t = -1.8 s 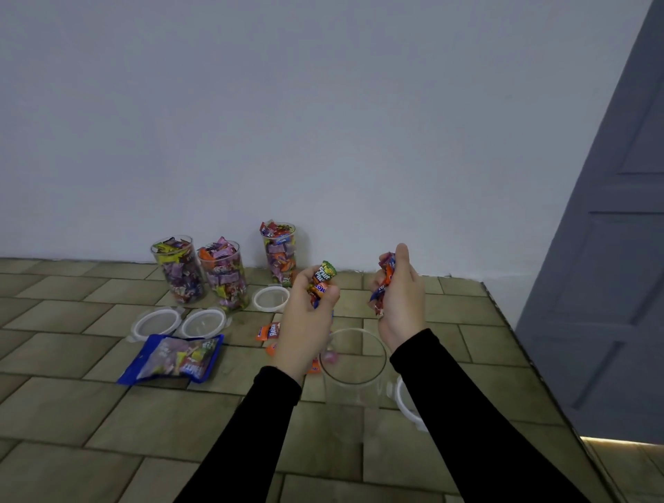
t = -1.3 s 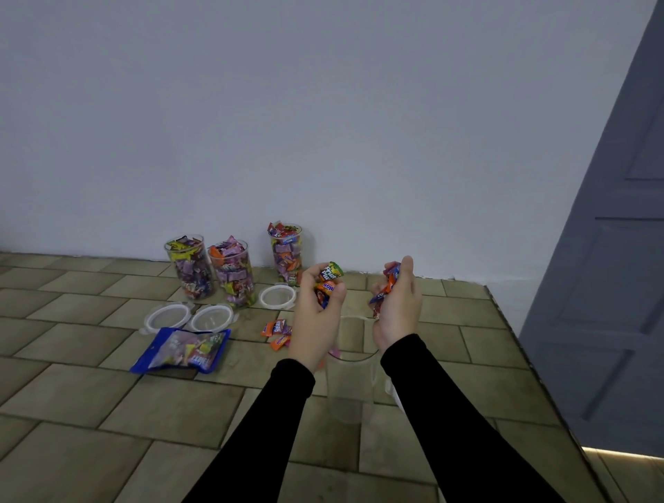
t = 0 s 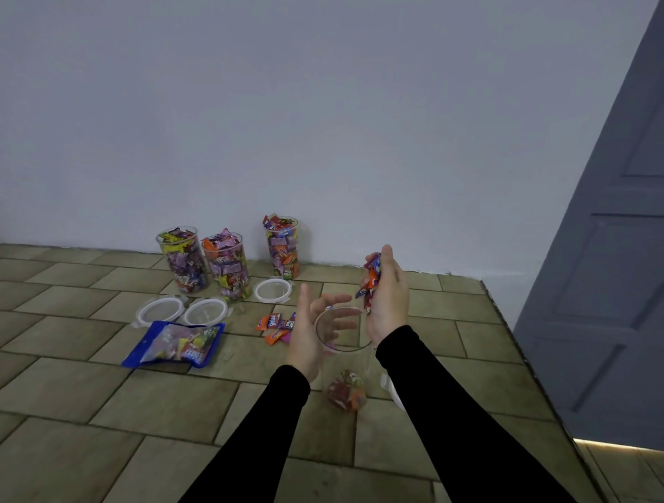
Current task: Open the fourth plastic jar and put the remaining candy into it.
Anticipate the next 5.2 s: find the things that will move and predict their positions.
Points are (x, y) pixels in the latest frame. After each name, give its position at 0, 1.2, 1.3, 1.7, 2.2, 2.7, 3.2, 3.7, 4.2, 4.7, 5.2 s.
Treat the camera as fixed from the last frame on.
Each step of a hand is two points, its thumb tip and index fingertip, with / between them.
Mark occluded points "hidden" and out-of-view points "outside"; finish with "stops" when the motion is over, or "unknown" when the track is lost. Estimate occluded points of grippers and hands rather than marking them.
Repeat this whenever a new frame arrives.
handful of red and purple candies: (370, 280) (363, 288) (362, 296) (346, 384) hidden hidden hidden hidden hidden hidden hidden
handful of purple wrapped candies: hidden hidden hidden hidden hidden hidden hidden (286, 321) (265, 279) (321, 252) (339, 259)
handful of orange and blue candies: hidden hidden hidden hidden (320, 315) (315, 308) (313, 311) (293, 313) (274, 255) (353, 257) (377, 268)
left hand: (312, 282)/(354, 302) (311, 284)/(351, 304) (310, 283)/(350, 303) (308, 279)/(348, 298) (268, 328)/(270, 320) (292, 324)/(290, 310) (291, 316)/(289, 312) (281, 319)/(288, 322) (267, 269)/(272, 271) (319, 243)/(326, 242) (345, 252)/(347, 248)
right hand: (386, 245)/(365, 262) (354, 263)/(336, 252) (350, 264)/(332, 249) (342, 255)/(326, 258) (276, 326)/(271, 308) (304, 316)/(319, 304) (296, 316)/(303, 328) (287, 302)/(301, 310) (260, 237)/(268, 256) (363, 217)/(353, 245) (401, 235)/(380, 254)

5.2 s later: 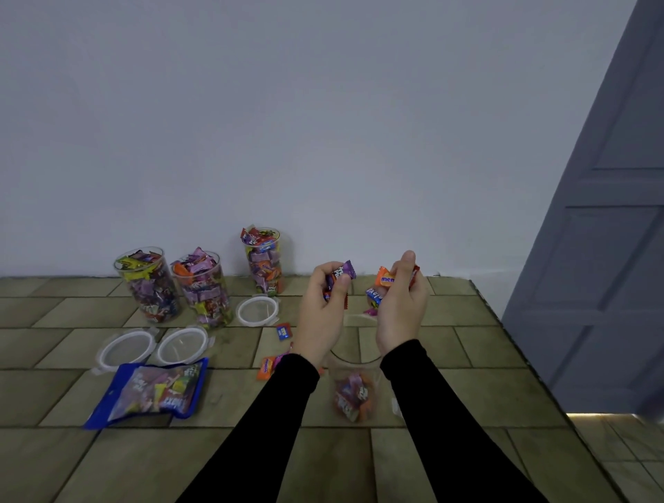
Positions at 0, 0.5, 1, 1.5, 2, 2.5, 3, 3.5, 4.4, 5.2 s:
handful of purple wrapped candies: (338, 279) (335, 293) (353, 379) hidden hidden hidden hidden hidden hidden hidden
handful of orange and blue candies: (382, 286) (378, 281) (380, 283) (363, 295) (357, 281) (350, 296) (351, 374) hidden hidden hidden
pink and orange wrapped candies: (270, 366) (270, 366) (270, 366) (270, 366) (270, 366) (270, 366) (270, 366) (270, 366) (233, 340) (228, 325)
blue and red wrapped candies: (283, 332) (283, 332) (283, 332) (283, 332) (283, 332) (283, 332) (283, 332) hidden hidden (338, 262)
left hand: (347, 272)/(348, 267) (342, 287)/(343, 290) (330, 279)/(350, 288) (322, 298)/(359, 315) (317, 298)/(358, 315) (319, 298)/(361, 314) (320, 297)/(360, 314) (276, 357)/(288, 330) (276, 350)/(280, 345) (281, 324)/(282, 325)
right hand: (409, 251)/(388, 273) (407, 247)/(386, 267) (409, 248)/(389, 267) (370, 248)/(363, 276) (344, 274)/(349, 279) (351, 281)/(355, 300) (347, 277)/(334, 295) (281, 357)/(276, 336) (294, 346)/(296, 343) (327, 248)/(326, 258)

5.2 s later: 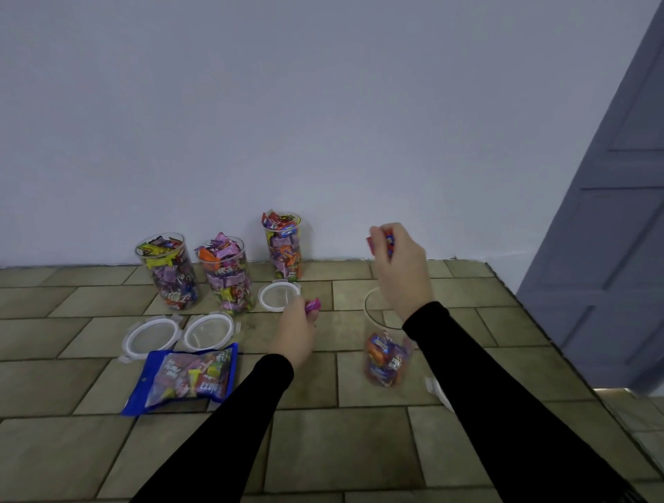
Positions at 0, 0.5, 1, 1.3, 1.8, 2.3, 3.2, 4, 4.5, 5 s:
blue resealable candy bag: (186, 378) (186, 378) (186, 378) (186, 378) (186, 378) (186, 378) (166, 374) (233, 351) (278, 335) (279, 331)
pink and orange wrapped candies: (312, 306) (389, 258) hidden hidden hidden hidden hidden hidden hidden hidden
blue and red wrapped candies: (383, 244) (406, 259) (408, 256) (404, 258) (402, 308) hidden hidden hidden hidden hidden
left hand: (315, 308)/(315, 308) (378, 259)/(381, 252) (393, 271)/(400, 265) (359, 274)/(392, 283) (359, 274)/(400, 293) (351, 287)/(362, 289) (147, 377)/(155, 384) (240, 322)/(245, 331) (278, 308)/(273, 328) (274, 306)/(266, 319)
right hand: (373, 229)/(370, 239) (410, 239)/(400, 253) (413, 236)/(402, 251) (406, 238)/(397, 250) (394, 263)/(397, 275) (353, 274)/(351, 271) (171, 366)/(177, 371) (238, 311)/(241, 331) (279, 315)/(287, 332) (290, 316)/(297, 329)

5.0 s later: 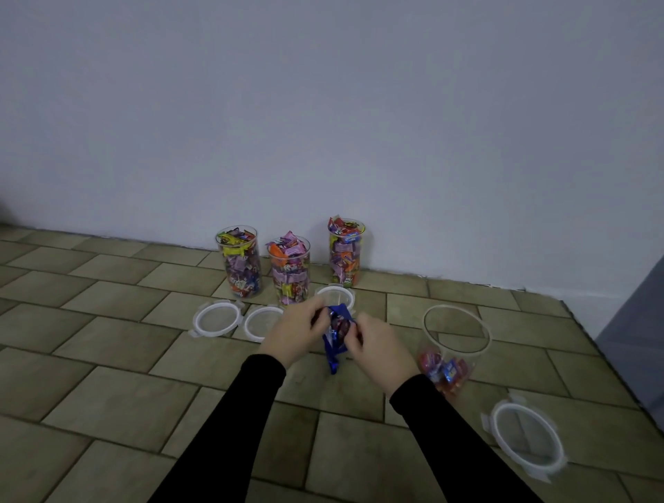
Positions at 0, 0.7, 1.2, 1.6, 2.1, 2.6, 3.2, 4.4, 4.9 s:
blue resealable candy bag: (336, 336) (341, 336) (342, 330) (347, 325) (349, 325) (347, 316) (400, 283) (470, 287) (487, 288)
left hand: (331, 311)/(324, 322) (332, 312)/(333, 299) (331, 319)/(337, 302) (362, 364)/(351, 294) (341, 346)/(340, 312) (345, 341)/(320, 294) (349, 307)/(350, 285) (385, 260)/(399, 242) (390, 251)/(413, 237)
right hand: (347, 323)/(351, 337) (353, 325)/(356, 319) (359, 324)/(352, 315) (365, 309)/(358, 303) (372, 308)/(362, 304) (360, 282)/(348, 280) (441, 263)/(424, 250) (469, 325)/(481, 320) (474, 331)/(483, 304)

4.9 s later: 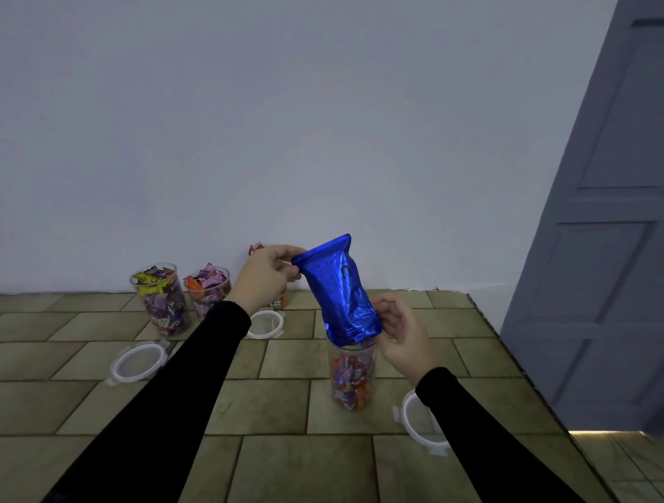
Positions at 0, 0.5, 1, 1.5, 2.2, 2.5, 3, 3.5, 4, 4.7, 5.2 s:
blue resealable candy bag: (339, 291) (343, 286) (345, 285) (342, 283) (337, 282) (342, 280) (336, 274) (325, 292) (310, 286) outside outside
left hand: (290, 270)/(306, 255) (300, 256)/(317, 241) (325, 250)/(320, 239) (306, 249)/(308, 247) (322, 267)/(304, 253) (314, 262)/(310, 254) (283, 233)/(301, 245) (302, 271)/(300, 266) (277, 266)/(278, 283) outside outside
right hand: (367, 331)/(369, 305) (365, 330)/(371, 310) (371, 330)/(372, 305) (371, 324)/(372, 295) (364, 324)/(371, 289) (371, 313)/(373, 286) (371, 305)/(374, 287) (369, 310)/(363, 284) (349, 292)/(351, 263) outside outside

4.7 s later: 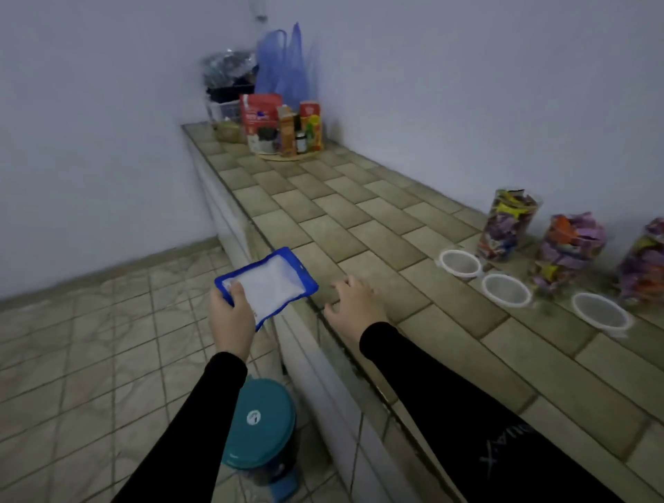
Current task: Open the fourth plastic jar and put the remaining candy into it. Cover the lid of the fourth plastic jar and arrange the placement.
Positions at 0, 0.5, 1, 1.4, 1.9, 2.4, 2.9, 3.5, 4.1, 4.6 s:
blue resealable candy bag: (267, 287) (211, 344) (231, 346) (237, 380) (251, 413) (247, 421) hidden hidden hidden hidden
left hand: (233, 282)/(240, 293) (180, 345)/(187, 356) (202, 345)/(206, 350) (215, 386)/(211, 385) (243, 419)/(231, 417) (238, 433)/(233, 428) (238, 384)/(240, 379) (349, 251)/(356, 246) outside outside
right hand: (326, 303)/(333, 287) (285, 303)/(288, 281) (284, 298)/(290, 274) (283, 302)/(288, 277) (285, 301)/(289, 277) (287, 302)/(290, 279) (285, 306)/(287, 286) (376, 247)/(383, 228) outside outside

